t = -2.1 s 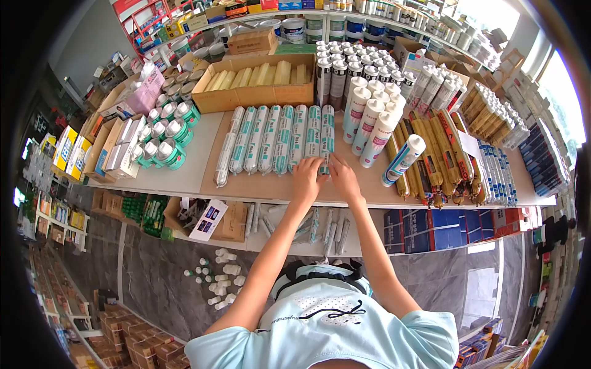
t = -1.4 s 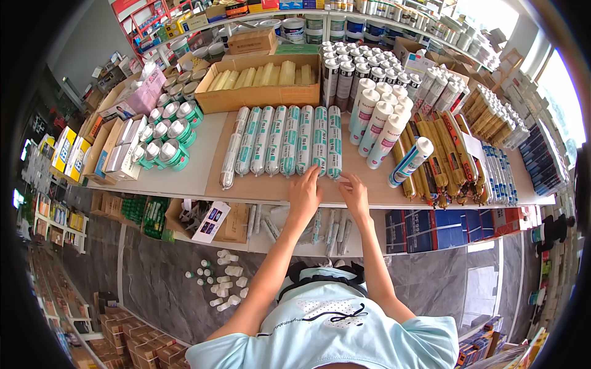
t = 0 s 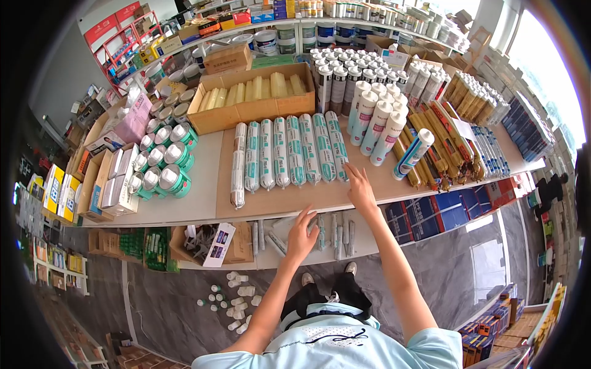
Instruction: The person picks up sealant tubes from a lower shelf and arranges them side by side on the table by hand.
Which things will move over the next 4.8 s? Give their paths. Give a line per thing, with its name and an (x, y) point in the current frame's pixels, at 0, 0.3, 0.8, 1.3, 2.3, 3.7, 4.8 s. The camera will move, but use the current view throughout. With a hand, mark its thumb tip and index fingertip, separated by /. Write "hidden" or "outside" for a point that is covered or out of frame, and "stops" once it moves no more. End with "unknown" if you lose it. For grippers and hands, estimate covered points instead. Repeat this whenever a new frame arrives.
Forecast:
white and teal sealant tube: (340, 242) (340, 242) (340, 242) (340, 242) (340, 242) (344, 240) (355, 269)
left hand: (316, 227)/(314, 212) (314, 244)/(317, 231) (347, 269)/(353, 255) (345, 298)/(351, 288) (340, 275)/(344, 270) (344, 255)/(338, 255) (339, 289)/(340, 290)
right hand: (354, 187)/(345, 165) (353, 210)/(352, 185) (364, 262)/(369, 243) (355, 292)/(361, 276) (342, 274)/(347, 266) (345, 270)/(347, 268) (352, 265)/(348, 268)

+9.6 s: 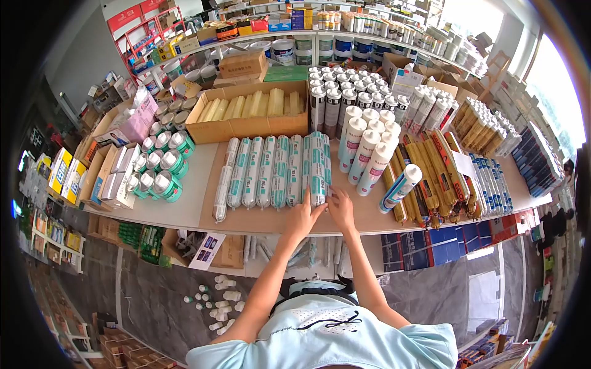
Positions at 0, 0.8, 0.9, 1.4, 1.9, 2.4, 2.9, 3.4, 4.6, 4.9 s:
left hand: (326, 206)/(305, 186) (316, 206)/(307, 190) (314, 205)/(308, 192) (317, 208)/(316, 190) (312, 214)/(311, 193) (292, 230)/(292, 213) (299, 261)/(302, 251) (306, 312)/(306, 301) (303, 303)/(304, 297) (308, 298)/(309, 292)
right hand: (328, 197)/(331, 186) (328, 200)/(330, 196) (331, 197)/(333, 194) (324, 194)/(328, 187) (318, 204)/(325, 189) (313, 228)/(322, 215) (319, 263)/(328, 248) (329, 306)/(337, 291) (319, 307)/(322, 301) (312, 307)/(314, 304)

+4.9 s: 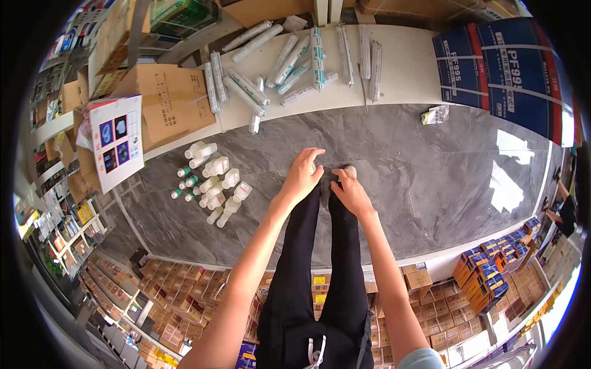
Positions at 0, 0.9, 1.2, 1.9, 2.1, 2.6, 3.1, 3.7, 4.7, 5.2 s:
white and teal sealant tube: (318, 58) (318, 58) (319, 55) (321, 78) (329, 105) (374, 172) outside hidden hidden hidden
left hand: (321, 167)/(322, 152) (317, 102)/(306, 86) (328, 87)/(312, 76) (304, 103)/(304, 107) (304, 142)/(305, 143) (317, 205)/(318, 188) (285, 344)/(263, 279) unknown
right hand: (334, 184)/(336, 173) (338, 107)/(338, 99) (343, 108)/(343, 100) (338, 120)/(339, 116) (347, 115)/(342, 115) (396, 140)/(384, 139) (506, 270)/(488, 239) unknown

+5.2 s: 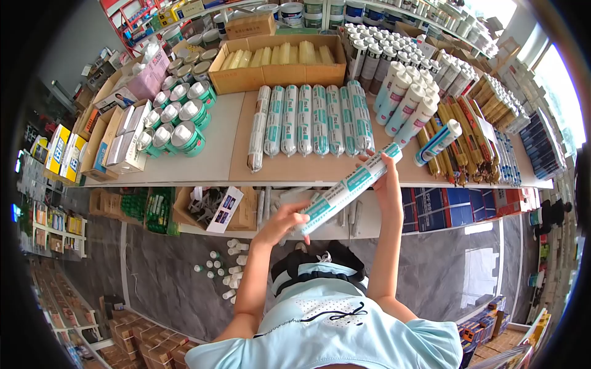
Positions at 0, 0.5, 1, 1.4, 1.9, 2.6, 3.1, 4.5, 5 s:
white and teal sealant tube: (349, 189) (343, 146) (341, 111) (343, 114) stops
left hand: (306, 218)/(318, 214) (332, 170)/(336, 170) (347, 124)/(345, 130) (354, 152)/(339, 123) (348, 154)/(329, 130) (347, 176)/(341, 150) (333, 209)/(329, 186) (338, 279)/(331, 262) (329, 264)/(325, 253)
right hand: (385, 154)/(367, 151) (374, 131)/(383, 125) (356, 137)/(369, 127) (359, 136)/(370, 128) (363, 138)/(374, 128) (374, 163)/(377, 159) (353, 197)/(363, 180) (353, 276)/(359, 264) (341, 267)/(346, 260)

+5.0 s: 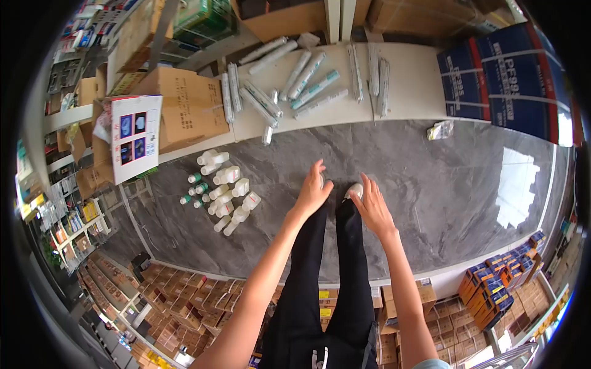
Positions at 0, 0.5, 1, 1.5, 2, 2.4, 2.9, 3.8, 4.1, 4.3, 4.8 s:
white and teal sealant tube: (321, 103) (321, 103) (321, 103) (329, 105) (337, 156) (354, 184) outside hidden hidden hidden hidden
left hand: (330, 184)/(321, 161) (310, 157)/(305, 143) (309, 119)/(308, 105) (318, 123)/(314, 117) (328, 178)/(329, 170) (322, 204)/(336, 202) outside unknown
right hand: (352, 194)/(365, 175) (323, 163)/(332, 153) (334, 143)/(341, 135) (335, 151)/(340, 146) (358, 140)/(356, 144) (405, 167)/(381, 152) (492, 274)/(439, 228) unknown

